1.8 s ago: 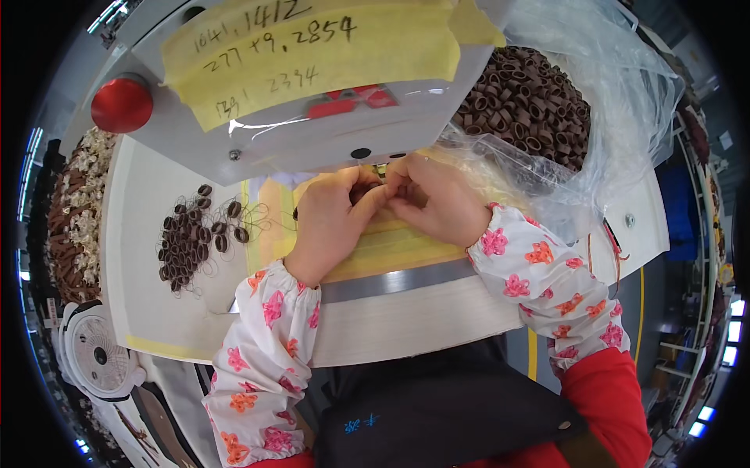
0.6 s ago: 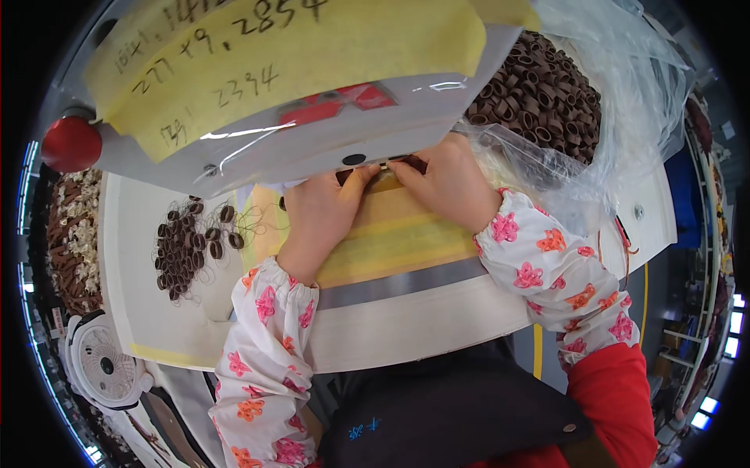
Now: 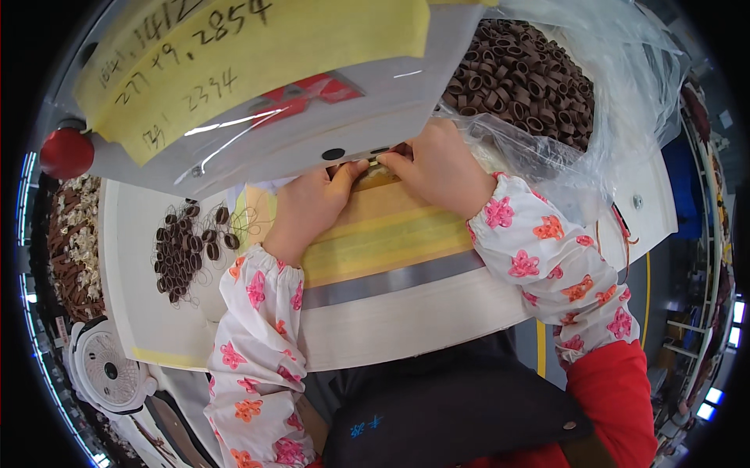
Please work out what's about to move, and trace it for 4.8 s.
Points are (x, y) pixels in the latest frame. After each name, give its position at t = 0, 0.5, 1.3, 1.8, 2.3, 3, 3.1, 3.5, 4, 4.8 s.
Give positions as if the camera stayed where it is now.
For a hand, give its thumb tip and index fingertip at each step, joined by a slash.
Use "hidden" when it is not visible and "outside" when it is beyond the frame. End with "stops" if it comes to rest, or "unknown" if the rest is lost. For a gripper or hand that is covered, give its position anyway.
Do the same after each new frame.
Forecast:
small brown leather loop: hidden hidden (386, 167) (381, 170) (371, 169) (378, 167) (378, 166) (374, 165) stops
left hand: (359, 165)/(355, 165) (358, 164)/(349, 174) (391, 213)/(398, 201) (365, 183)/(365, 177) (364, 182)/(357, 170) (367, 164)/(356, 158) (366, 163)/(355, 158) (363, 163)/(352, 159) (364, 162)/(348, 164) (347, 213)/(367, 185)
right hand: (394, 155)/(398, 152) (385, 156)/(395, 152) (388, 183)/(393, 175) (387, 184)/(394, 175) (383, 167)/(393, 161) (393, 157)/(395, 154) (392, 157)/(395, 154) (389, 155)/(395, 151) (386, 156)/(392, 152) (387, 173)/(390, 159)

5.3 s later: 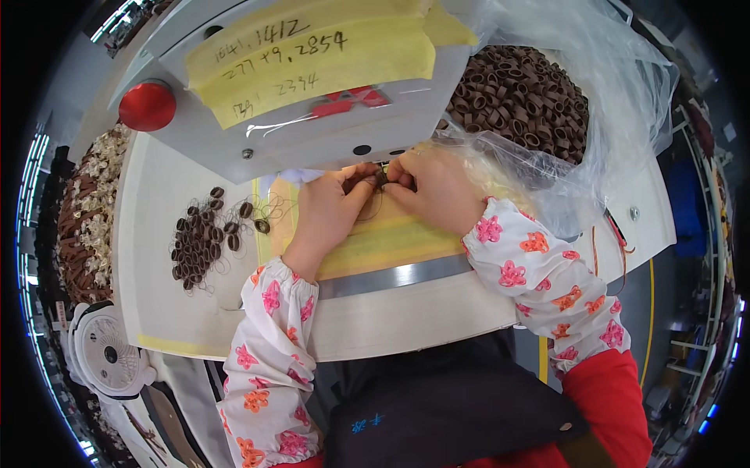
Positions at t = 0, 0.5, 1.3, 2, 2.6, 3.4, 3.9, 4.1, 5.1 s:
black thread snips: (615, 229) (615, 229) (615, 229) (639, 230) (405, 225) (398, 224) (397, 225) (399, 227) (499, 219)
small brown leather loop: (381, 179) (382, 210) (363, 218) (376, 219) (371, 220) (367, 217) (374, 218) (375, 220) (395, 230)
left hand: (368, 185)/(368, 175) (371, 212)/(374, 201) (365, 229)/(361, 222) (375, 231)/(367, 218) (370, 229)/(360, 222) (371, 224)/(360, 223) (376, 227)/(364, 226) (378, 229)/(367, 227) (376, 245)/(376, 210)
right hand: (393, 191)/(399, 183) (396, 219)/(399, 210) (447, 225)/(452, 219) (630, 235)/(631, 219) (411, 240)/(402, 208) (402, 247)/(397, 220) (398, 237)/(405, 221) (400, 238)/(405, 222) (401, 240)/(397, 224)

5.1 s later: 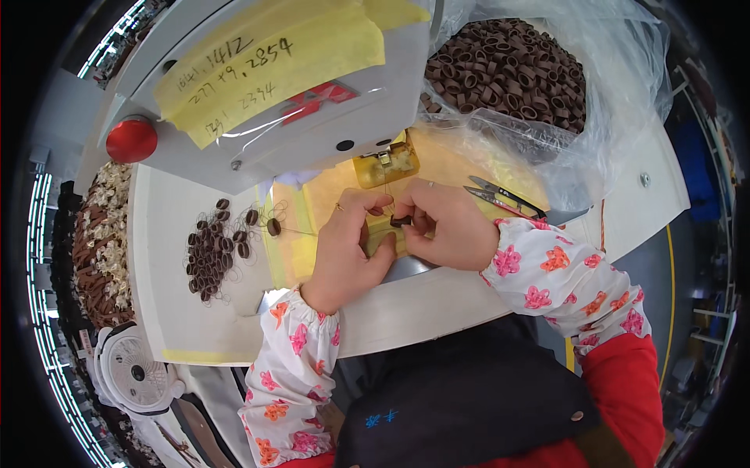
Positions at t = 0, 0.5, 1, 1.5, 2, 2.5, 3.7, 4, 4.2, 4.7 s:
small brown leather loop: (401, 220) (403, 224) (399, 217) (407, 214) (405, 208) (398, 210) (390, 175) (390, 177) (389, 175) (389, 164)
left hand: (384, 236)/(379, 202) (388, 226)/(392, 214) (377, 223)/(376, 216) (394, 248)/(384, 248) (359, 205)/(360, 228) (345, 201)/(337, 194) (352, 190)/(347, 188) (378, 202)/(374, 203) (377, 186)/(380, 196) (379, 172)/(370, 169)
right hand: (408, 229)/(402, 213) (413, 236)/(409, 223) (414, 225)/(413, 213) (420, 222)/(418, 208) (421, 214)/(419, 202) (415, 214)/(412, 206) (404, 179)/(398, 165) (405, 179)/(401, 168) (402, 176)/(403, 168) (402, 163)/(404, 157)

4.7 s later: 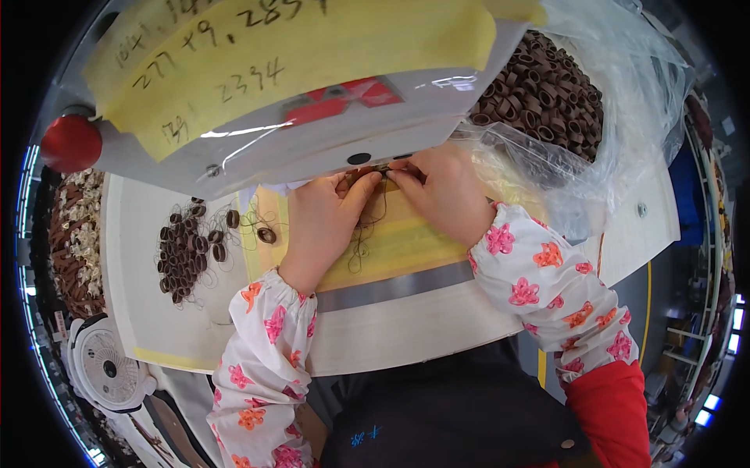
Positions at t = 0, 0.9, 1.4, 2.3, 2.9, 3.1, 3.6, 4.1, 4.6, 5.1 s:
small brown leather loop: (384, 170) (387, 166) (385, 168) (382, 168) (378, 167) (384, 169) (386, 166) (384, 169) (382, 177) (394, 229)
left hand: (372, 178)/(362, 172) (385, 167)/(363, 174) (384, 173)/(362, 170) (370, 173)/(363, 168) (378, 166)/(359, 170) (382, 169)/(361, 173) (374, 171)/(354, 182) (370, 180)/(351, 190) (374, 176)/(366, 174) (377, 225)/(375, 214)
right hand: (400, 171)/(402, 163) (397, 161)/(399, 156) (400, 165)/(404, 159) (403, 159)/(407, 154) (400, 157)/(404, 154) (402, 159)/(406, 156) (400, 160)/(407, 154) (399, 165)/(404, 155) (395, 177)/(402, 167) (401, 221)/(400, 205)

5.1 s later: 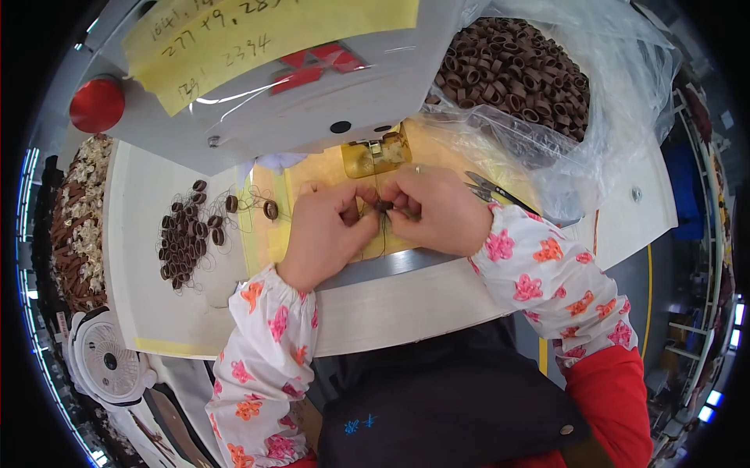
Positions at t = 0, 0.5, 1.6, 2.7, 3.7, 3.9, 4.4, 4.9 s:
small brown leather loop: (343, 206) (343, 206) (343, 252) (225, 198) stops
small brown leather loop: (383, 206) (382, 207) (292, 174) (255, 204) stops
small brown leather loop: (271, 209) (271, 209) (260, 226) hidden hidden hidden hidden hidden
small brown leather loop: hidden hidden hidden (401, 153) (376, 181) (381, 179) (376, 150) (374, 151)
left hand: (369, 209)/(367, 198) (367, 208)/(365, 202) (252, 194)/(253, 200) (361, 164)/(342, 150) (385, 185)/(376, 185) (375, 182)/(372, 176) (368, 158)/(356, 156) (368, 154)/(353, 155)
right hand: (393, 205)/(392, 188) (398, 218)/(397, 200) (416, 172)/(413, 162) (414, 147)/(401, 135) (390, 190)/(385, 176) (391, 185)/(388, 168) (391, 151)/(393, 144) (390, 146)/(392, 141)

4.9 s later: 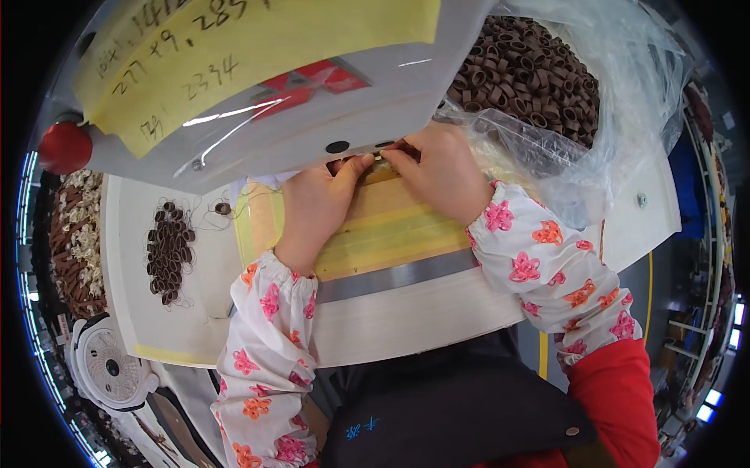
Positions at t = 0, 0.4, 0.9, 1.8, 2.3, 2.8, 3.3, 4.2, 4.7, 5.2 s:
small brown leather loop: hidden hidden hidden (392, 163) (380, 170) (378, 159) (381, 161) (379, 159) stops
left hand: (370, 159)/(355, 159) (370, 160)/(355, 162) (368, 160)/(353, 163) (382, 211)/(396, 198) (372, 186)/(369, 175) (368, 167)/(340, 193) (375, 158)/(357, 162) (372, 157)/(354, 161) (372, 158)/(351, 170) (373, 183)/(361, 185)
right hand: (394, 151)/(396, 146) (396, 151)/(404, 148) (391, 149)/(401, 146) (391, 177)/(400, 165) (390, 184)/(392, 171) (394, 158)/(396, 152) (397, 155)/(400, 149) (395, 149)/(401, 145) (388, 152)/(398, 148) (391, 161)/(397, 149)

